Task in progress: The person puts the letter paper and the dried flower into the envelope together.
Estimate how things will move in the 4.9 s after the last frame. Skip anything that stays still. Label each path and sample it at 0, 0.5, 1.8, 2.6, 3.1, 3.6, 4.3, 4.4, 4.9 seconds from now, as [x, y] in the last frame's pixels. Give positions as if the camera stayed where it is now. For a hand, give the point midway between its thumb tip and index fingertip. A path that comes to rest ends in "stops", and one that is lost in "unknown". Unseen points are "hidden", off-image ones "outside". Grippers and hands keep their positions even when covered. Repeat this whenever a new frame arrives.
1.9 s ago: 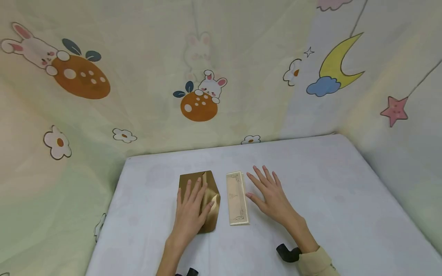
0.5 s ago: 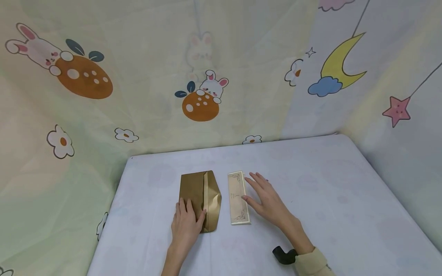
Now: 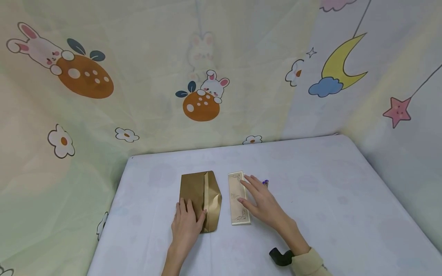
left hand: [198, 208] [198, 208] [198, 208] [197, 208] [198, 207] [202, 205] [204, 210] [205, 211] [209, 217]
right hand: [242, 192] [232, 196] [211, 206] [209, 211] stops

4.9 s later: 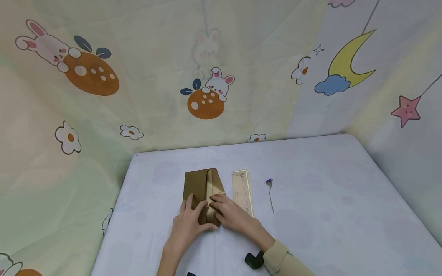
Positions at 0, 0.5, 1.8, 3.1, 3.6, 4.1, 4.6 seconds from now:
right hand: [213, 210] [213, 211] [231, 198] [239, 195] [243, 196] [245, 193] [249, 190]

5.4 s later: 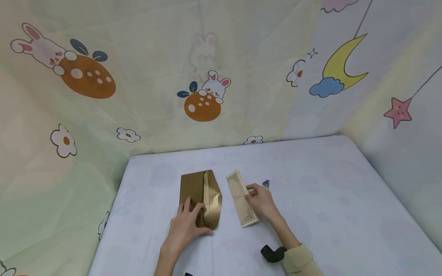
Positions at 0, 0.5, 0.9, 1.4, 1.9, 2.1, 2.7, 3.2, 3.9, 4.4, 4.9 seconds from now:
folded cream letter paper: [242, 199] [242, 199] [243, 198] [241, 197] [237, 196] [235, 196] [228, 197] [221, 199] [219, 197] [215, 196] [210, 197]
right hand: [248, 194] [249, 195] [250, 194] [248, 192] [243, 191] [241, 191] [234, 193] [227, 195] [225, 192] [222, 192] [217, 196]

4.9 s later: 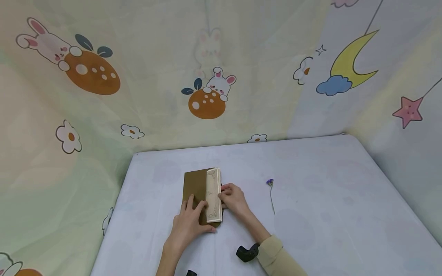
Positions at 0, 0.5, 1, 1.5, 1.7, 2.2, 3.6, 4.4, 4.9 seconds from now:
right hand: [220, 194] [215, 196] [214, 195] [212, 196] [212, 196] [209, 193] [222, 192] [243, 193] [259, 192]

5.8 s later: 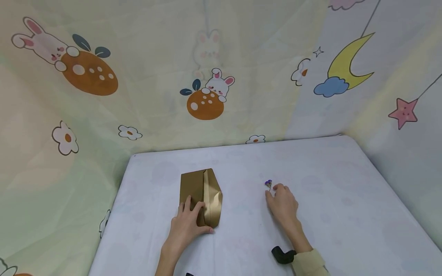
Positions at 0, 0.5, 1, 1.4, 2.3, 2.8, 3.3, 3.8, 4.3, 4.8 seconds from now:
purple dried flower: [269, 191] [267, 189] [267, 190] [266, 191] [265, 192] [258, 191] [251, 191] [243, 192] [233, 193] [224, 194]
right hand: [273, 193] [270, 192] [271, 192] [272, 194] [268, 193] [259, 192] [251, 192] [243, 193] [234, 195] [226, 194]

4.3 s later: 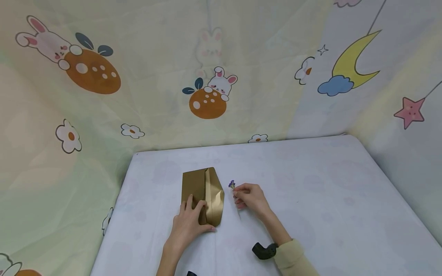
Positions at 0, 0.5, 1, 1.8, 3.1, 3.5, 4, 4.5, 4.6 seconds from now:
purple dried flower: [235, 193] [227, 194] [219, 194] [209, 193] [208, 192] hidden hidden hidden hidden
right hand: [236, 194] [228, 194] [220, 194] [210, 195] [210, 189] stops

